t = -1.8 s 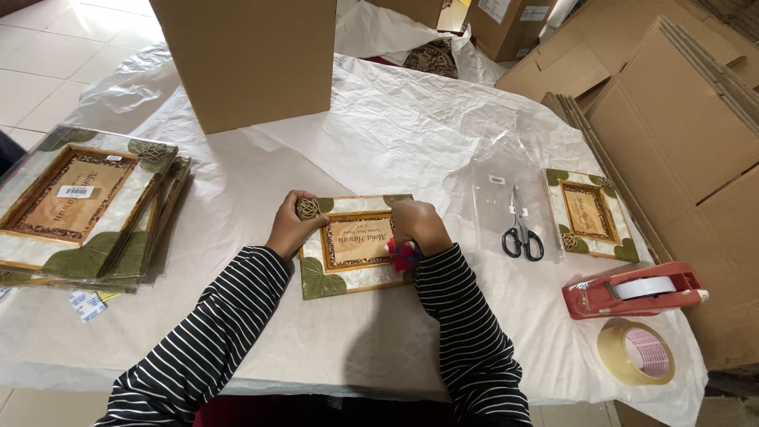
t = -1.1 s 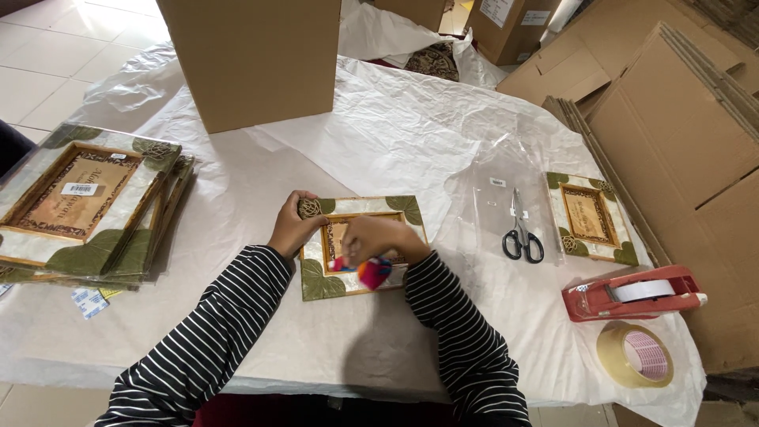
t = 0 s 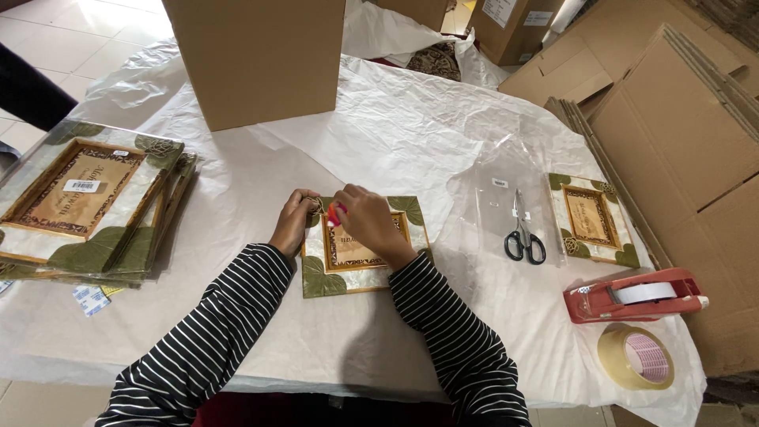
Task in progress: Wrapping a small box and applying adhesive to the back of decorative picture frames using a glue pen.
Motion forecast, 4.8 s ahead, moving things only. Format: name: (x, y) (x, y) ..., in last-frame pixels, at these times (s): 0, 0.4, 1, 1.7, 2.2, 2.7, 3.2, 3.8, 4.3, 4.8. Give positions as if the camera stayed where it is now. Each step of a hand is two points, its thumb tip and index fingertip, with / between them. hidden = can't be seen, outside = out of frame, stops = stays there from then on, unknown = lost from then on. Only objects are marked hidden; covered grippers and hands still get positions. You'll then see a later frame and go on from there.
multicolored cloth: (336, 215) (335, 219) (406, 228) (402, 259) (404, 267) (371, 272) (362, 235) (363, 245) (352, 203) (340, 226)
right hand: (336, 210)/(337, 206) (335, 214)/(332, 211) (400, 215)/(400, 213) (397, 244)/(396, 235) (395, 253)/(389, 241) (344, 267)/(339, 258) (368, 209)/(360, 209) (366, 251)/(356, 231) (357, 214)/(347, 197) (344, 234)/(337, 224)

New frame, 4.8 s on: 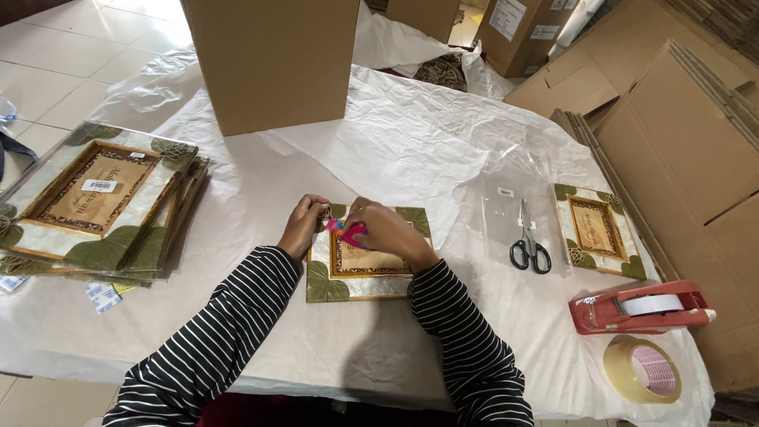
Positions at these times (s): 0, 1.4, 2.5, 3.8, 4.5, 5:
multicolored cloth: (349, 231) (342, 270) (388, 230) (340, 226) (356, 269) (379, 265)
left hand: (325, 204)/(328, 202) (322, 202)/(326, 203) (326, 203)/(327, 201) (328, 203)/(328, 203) (329, 205)/(330, 204) (344, 225)/(331, 204)
right hand: (352, 239)/(345, 229) (344, 276)/(334, 270) (404, 226)/(400, 224) (345, 225)/(335, 220) (350, 269)/(340, 270) (383, 262)/(378, 261)

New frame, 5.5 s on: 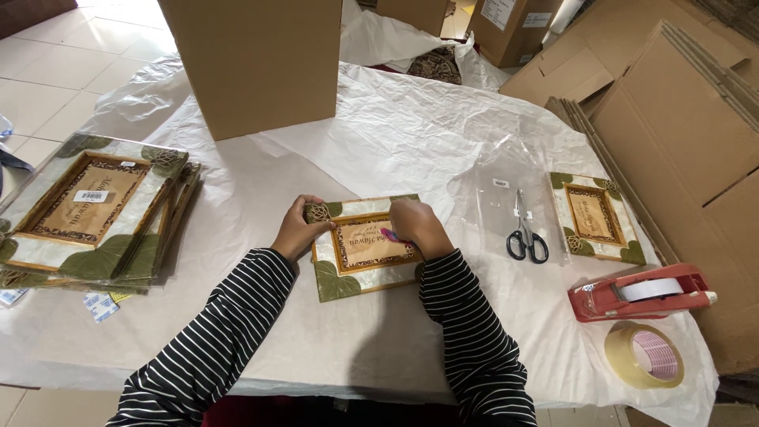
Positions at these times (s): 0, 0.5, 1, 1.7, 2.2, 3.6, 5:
multicolored cloth: (391, 235) (360, 223) (348, 190) (349, 213) (373, 203) (408, 196) (410, 185)
left hand: (336, 231)/(324, 205) (327, 218)/(323, 203) (314, 201)/(319, 201) (327, 206)/(323, 200) stops
right hand: (399, 222)/(400, 222) (371, 221)/(365, 220) (357, 195)/(345, 187) (345, 207)/(343, 204) (381, 213)/(371, 202) (413, 196)/(405, 190) (414, 192)/(410, 189)

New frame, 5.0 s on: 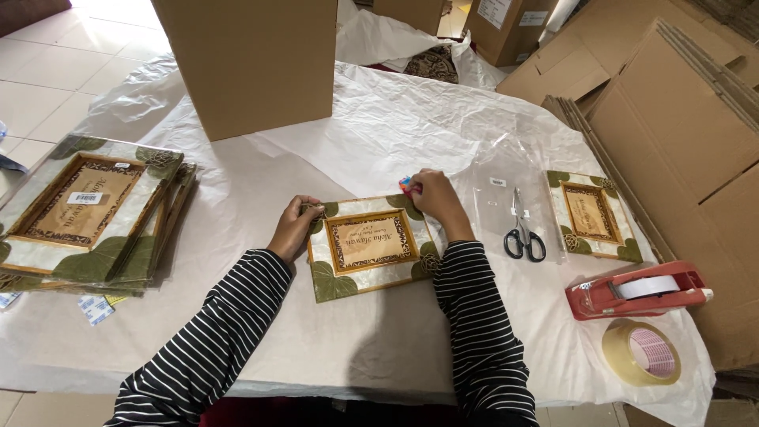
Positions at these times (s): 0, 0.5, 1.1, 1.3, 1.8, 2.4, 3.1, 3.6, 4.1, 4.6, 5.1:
multicolored cloth: (408, 186) (423, 209) (367, 225) (319, 250) (322, 293) (426, 249) (441, 230) (404, 256) (384, 260) (358, 275) (382, 274)
right hand: (413, 193)/(409, 191) (423, 201)/(414, 201) (363, 218)/(358, 211) (316, 246)/(307, 242) (327, 308)/(319, 309) (426, 248)/(422, 245) (434, 239)/(431, 230) (394, 270)/(397, 260) (395, 276)/(383, 269) (365, 286)/(357, 280) (385, 275)/(378, 274)

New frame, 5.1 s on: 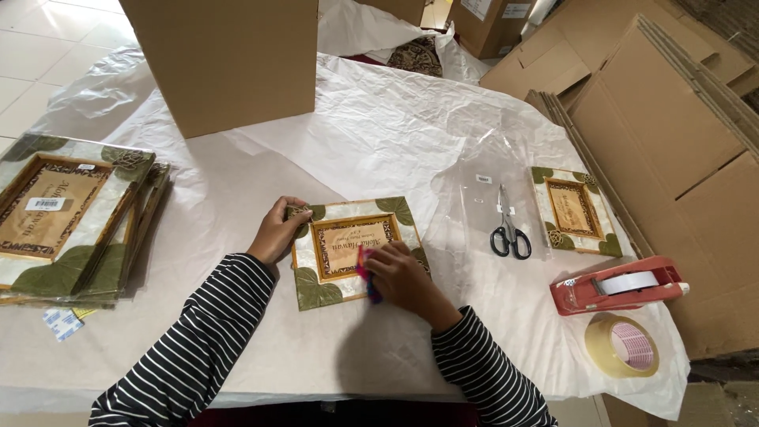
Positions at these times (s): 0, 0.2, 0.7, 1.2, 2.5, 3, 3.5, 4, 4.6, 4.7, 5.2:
multicolored cloth: (368, 272) (387, 265) (394, 230) (390, 223) (334, 214) (353, 214) (316, 216) (322, 222) (386, 215) (373, 216) (320, 263)
right hand: (370, 273)/(363, 272) (390, 260)/(388, 260) (395, 257)/(389, 241) (395, 236)/(389, 226) (332, 217)/(331, 204) (352, 221)/(343, 202) (321, 222)/(315, 215) (331, 228)/(322, 228) (388, 219)/(381, 213) (370, 224)/(365, 215) (323, 277)/(315, 266)

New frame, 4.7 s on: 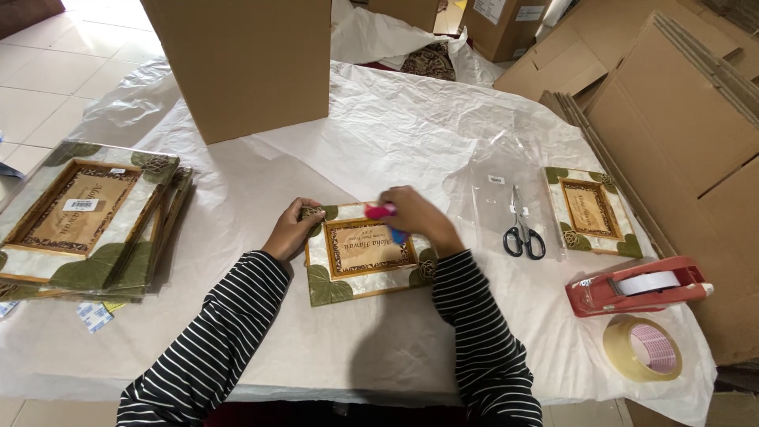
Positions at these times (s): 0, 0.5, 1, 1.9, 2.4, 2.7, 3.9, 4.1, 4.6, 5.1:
green and white decorative picture frame: (370, 249) (368, 248) (368, 245) (376, 223) (381, 197) (373, 190) (366, 189) (363, 189) (355, 183) (354, 183)
multicolored cloth: (387, 217) (335, 262) (361, 251) (351, 228) (392, 174) (388, 153) (409, 143) (396, 150) (406, 155) (372, 159)
left hand: (325, 214)/(320, 206) (323, 214)/(318, 205) (316, 209)/(312, 200) (305, 197)/(314, 196) (335, 231)/(329, 225) (335, 223)/(326, 225) (342, 223)/(338, 216) (342, 223)/(338, 217) (338, 217)/(333, 220) (336, 214)/(333, 212)
right hand: (384, 224)/(379, 217) (338, 276)/(331, 266) (350, 300)/(332, 259) (372, 257)/(355, 230) (393, 194)/(387, 181) (375, 184)/(373, 175) (385, 175)/(399, 141) (368, 189)/(380, 152) (382, 176)/(391, 149) (348, 201)/(352, 166)

